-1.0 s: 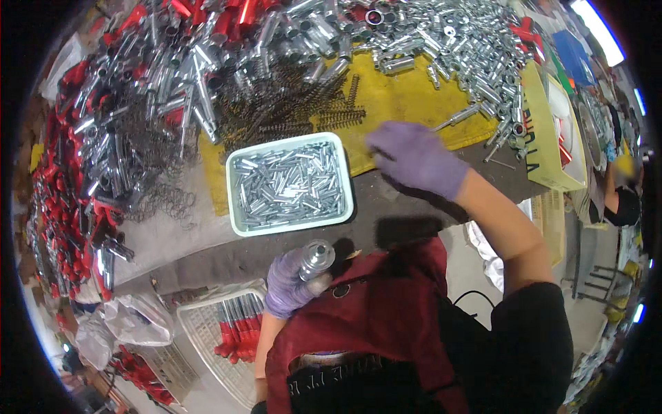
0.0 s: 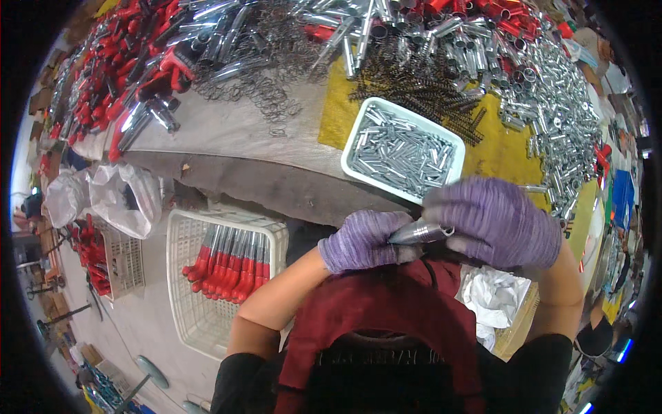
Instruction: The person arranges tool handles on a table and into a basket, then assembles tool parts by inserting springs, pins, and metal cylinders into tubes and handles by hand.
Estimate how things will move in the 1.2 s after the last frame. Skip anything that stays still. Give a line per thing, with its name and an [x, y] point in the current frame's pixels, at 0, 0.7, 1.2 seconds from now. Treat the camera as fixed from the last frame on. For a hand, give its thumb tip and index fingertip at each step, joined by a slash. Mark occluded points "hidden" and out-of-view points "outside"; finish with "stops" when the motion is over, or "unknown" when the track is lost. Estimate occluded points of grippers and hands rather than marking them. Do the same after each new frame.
left hand: [414, 258]/[414, 234] [412, 261]/[406, 236] [374, 258]/[382, 240]
right hand: [445, 241]/[439, 209] [436, 249]/[441, 213] [403, 237]/[411, 216]

